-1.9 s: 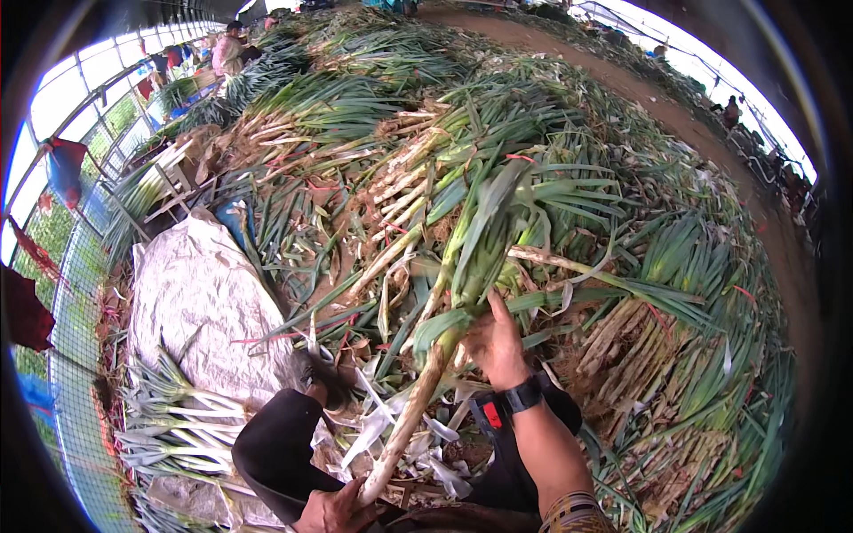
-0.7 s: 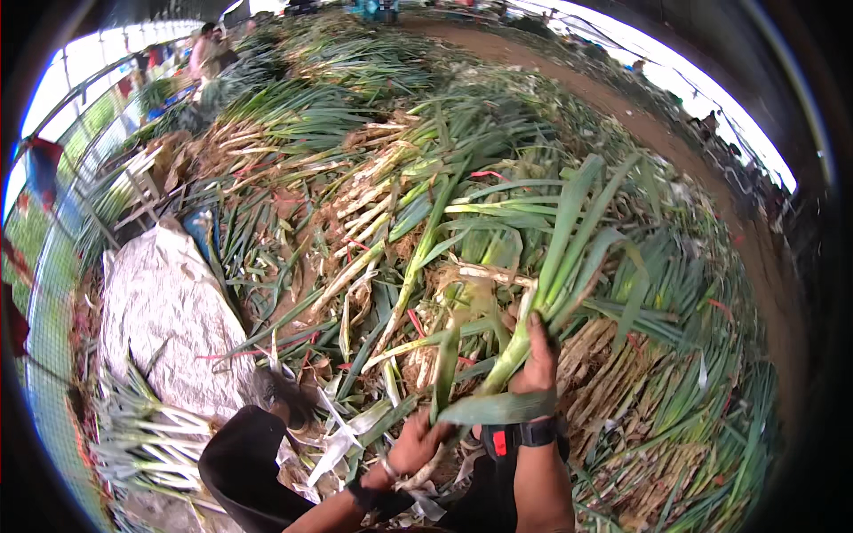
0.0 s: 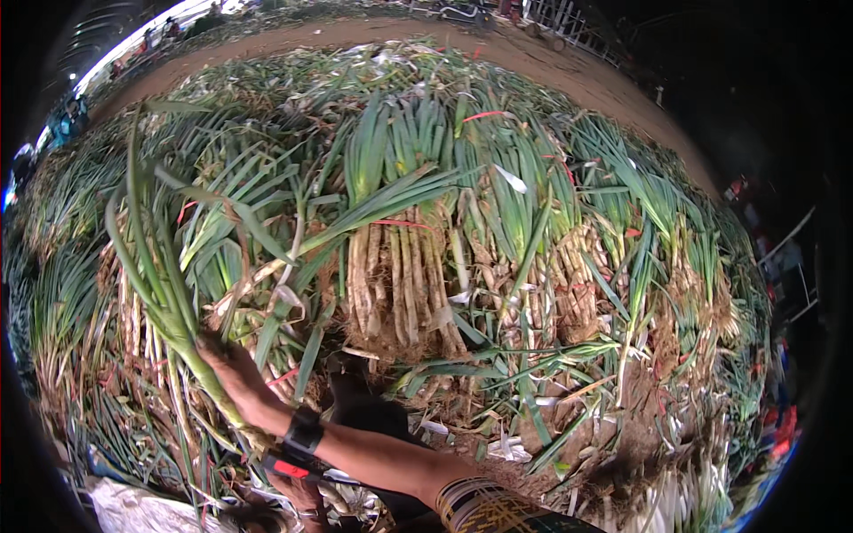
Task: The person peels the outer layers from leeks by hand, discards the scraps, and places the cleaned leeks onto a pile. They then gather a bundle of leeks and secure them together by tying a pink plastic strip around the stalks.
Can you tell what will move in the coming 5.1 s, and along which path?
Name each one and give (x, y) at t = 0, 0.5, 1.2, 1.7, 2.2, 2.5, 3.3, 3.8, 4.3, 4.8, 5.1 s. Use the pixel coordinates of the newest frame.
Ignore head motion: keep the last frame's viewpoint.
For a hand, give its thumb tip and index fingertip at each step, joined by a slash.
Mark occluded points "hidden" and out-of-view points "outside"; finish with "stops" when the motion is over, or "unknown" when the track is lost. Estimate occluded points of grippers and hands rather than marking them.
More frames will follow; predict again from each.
thick leek with long white stalk: (197, 362) (177, 356) (220, 323) (247, 316) (245, 365) (233, 366) (252, 393) (259, 402) (262, 387) (232, 404) (229, 408)
left hand: (291, 461)/(268, 448) (251, 440)/(228, 420) (217, 403)/(222, 397) (245, 378)/(247, 371) (262, 413)/(243, 393) (247, 417)/(236, 407) (290, 481)/(273, 464) (318, 522)/(306, 511) (269, 487)/(221, 462) (261, 514)/(266, 505) unknown
right hand: (199, 341)/(194, 340) (200, 366)/(202, 350) (220, 328)/(229, 301) (218, 322)/(235, 297) (233, 323)/(217, 324) (225, 350)/(209, 358) (226, 353)/(221, 354) (223, 352)/(231, 355) (236, 319)/(242, 329) (224, 323)/(213, 328) (263, 267)/(268, 287)

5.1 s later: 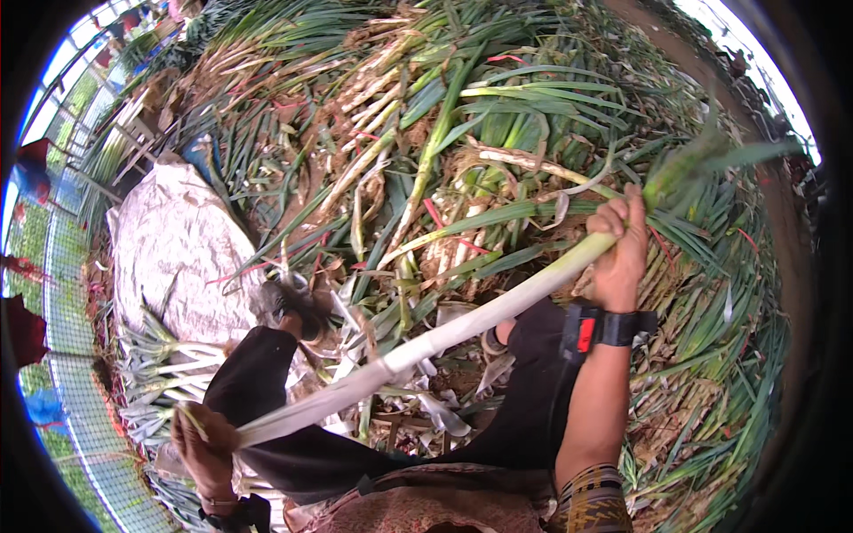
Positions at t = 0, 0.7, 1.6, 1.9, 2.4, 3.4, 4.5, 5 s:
thick leek with long white stalk: (580, 256) (541, 230) (556, 234) (546, 236) (496, 273) (555, 252) (561, 263) (567, 266)
left hand: (183, 410)/(201, 411) (472, 311)/(465, 258) (504, 290)/(503, 270) (472, 364)/(479, 346) (155, 487)/(152, 465) (428, 386)/(433, 377) (391, 360)/(397, 358) (364, 353)/(360, 321)
right hand: (638, 188)/(628, 202) (591, 193)/(584, 178) (588, 202)/(591, 190) (577, 202)/(578, 195) (558, 197)/(554, 202) (590, 196)/(581, 201) (620, 208)/(624, 183) (659, 219)/(659, 184)

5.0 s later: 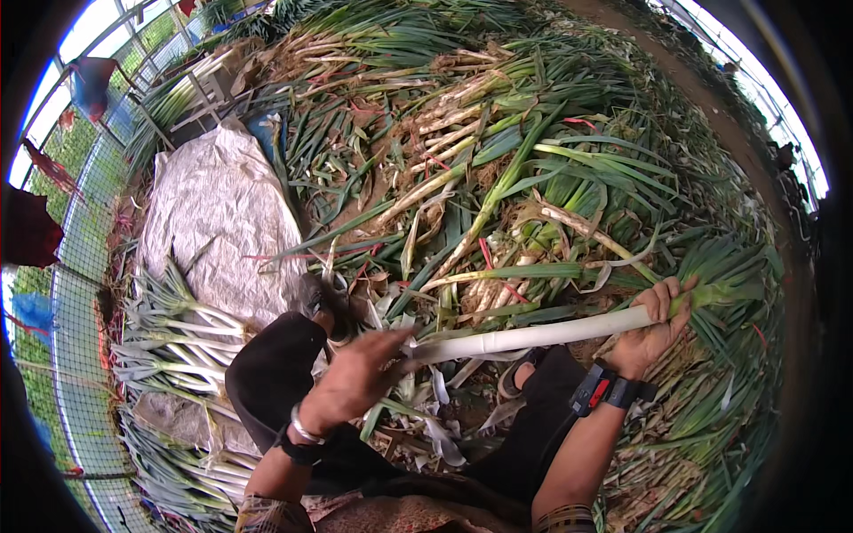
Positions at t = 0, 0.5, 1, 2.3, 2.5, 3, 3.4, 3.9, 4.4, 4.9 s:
thick leek with long white stalk: (606, 324) (594, 319) (593, 323) (603, 343) (588, 339) (589, 329) (587, 330) (597, 335) (605, 324) (449, 313)
left hand: (405, 366)/(407, 335) (423, 370)/(424, 349) (419, 387)/(422, 363) (412, 422)/(419, 415) (409, 418)/(414, 413) (421, 424)/(424, 400) (423, 407)/(421, 396) (423, 419)/(423, 411) (366, 348)/(344, 296) (361, 434)/(360, 400)
right hand: (687, 297)/(693, 267) (664, 279)/(666, 265) (672, 278)/(671, 257) (662, 292)/(664, 261) unknown

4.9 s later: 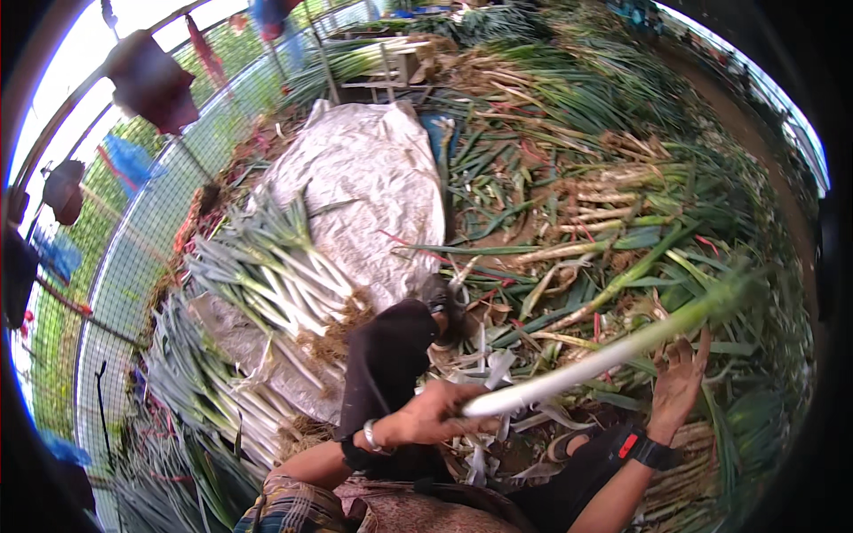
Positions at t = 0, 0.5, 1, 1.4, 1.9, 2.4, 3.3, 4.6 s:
thick leek with long white stalk: (613, 356) (301, 251) hidden hidden hidden hidden hidden hidden
leek with forked green leaves: (622, 280) (622, 280) (622, 280) (611, 287) (576, 340) (622, 335) (647, 312) (660, 375)
left hand: (492, 427)/(498, 400) (291, 324)/(276, 305) (570, 291)/(574, 264) (581, 328)/(573, 305) (539, 401)/(531, 396) (563, 410)/(558, 382) (571, 409)/(575, 386) (523, 344)/(519, 356)
right hand: (707, 361)/(706, 324) (686, 346)/(687, 320) (721, 404)/(723, 376) (743, 433)/(745, 411) (709, 400)/(711, 380) (632, 350)/(641, 330) (643, 352)/(642, 346) (700, 368)/(694, 352)

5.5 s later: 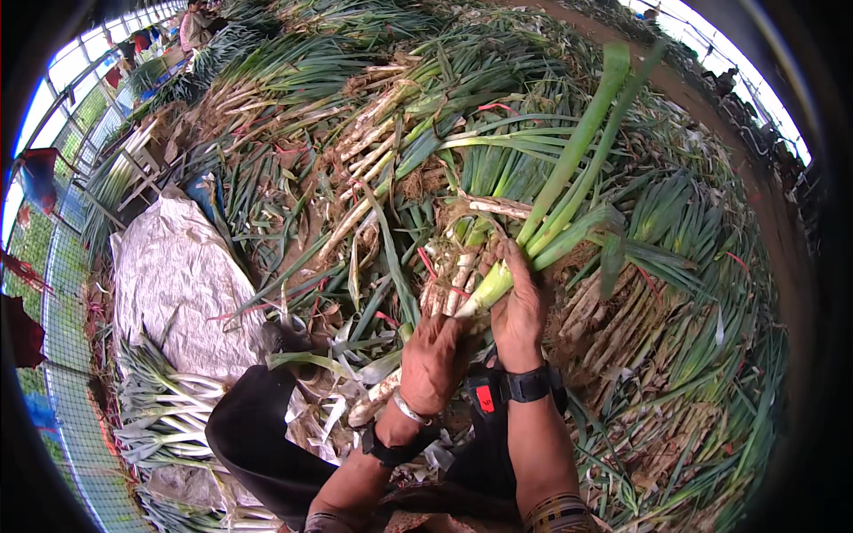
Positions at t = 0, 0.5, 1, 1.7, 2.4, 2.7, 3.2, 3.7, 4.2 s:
leek with forked green leaves: (493, 285) (521, 299) (512, 302) (451, 295) (454, 302) (452, 301) (445, 304) (461, 334) (501, 329)
left hand: (470, 341)/(464, 327) (248, 358)/(247, 354) (153, 359)/(149, 350) (442, 327)/(428, 311) (357, 311)/(332, 275) (429, 331)/(422, 317) (422, 343)/(421, 324) (366, 325)/(381, 329) (154, 389)/(161, 398)
right hand: (511, 249)/(522, 232) (601, 240)/(594, 241) (587, 259)/(584, 252) (472, 258)/(486, 242) (479, 252)/(480, 243) (475, 257)/(464, 263) (459, 260)/(452, 267) (537, 266)/(468, 214) (650, 260)/(633, 228)

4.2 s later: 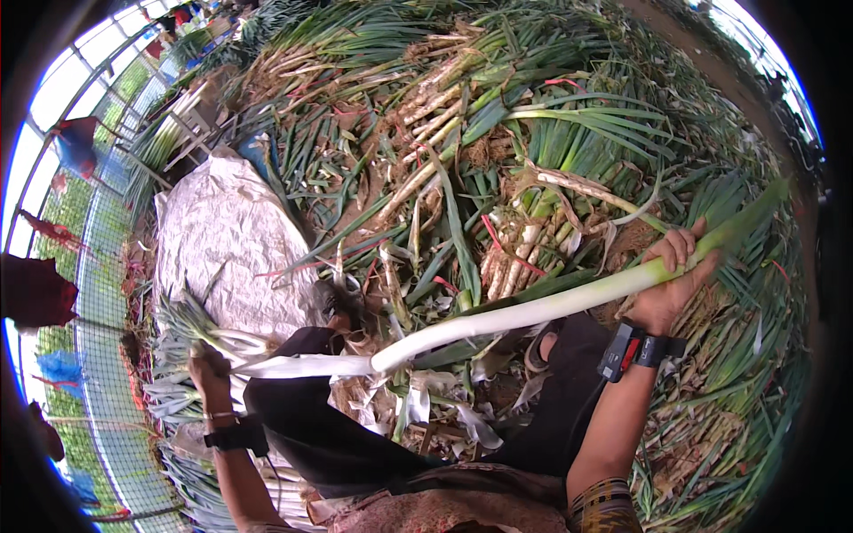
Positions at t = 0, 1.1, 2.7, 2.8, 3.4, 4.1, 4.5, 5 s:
leek with forked green leaves: (586, 296) (598, 291) (633, 288) (629, 285) (602, 295) (606, 278) (610, 266) (608, 271)
long loose leek leaf: hidden hidden (675, 133) (655, 140) (619, 160) stops
left hand: (198, 341)/(204, 351) (409, 466)/(406, 400) (513, 290)/(521, 209) (483, 320)/(490, 245) (447, 369)/(446, 344) (438, 360)/(428, 321) (499, 353)/(498, 328) (499, 362)/(498, 352)
right hand: (717, 250)/(703, 216) (672, 114)/(673, 135) (669, 268)/(666, 260) (671, 261)/(667, 253) (681, 252)/(672, 206) (665, 235)/(648, 232) (661, 236)/(638, 220) (651, 237)/(637, 226)

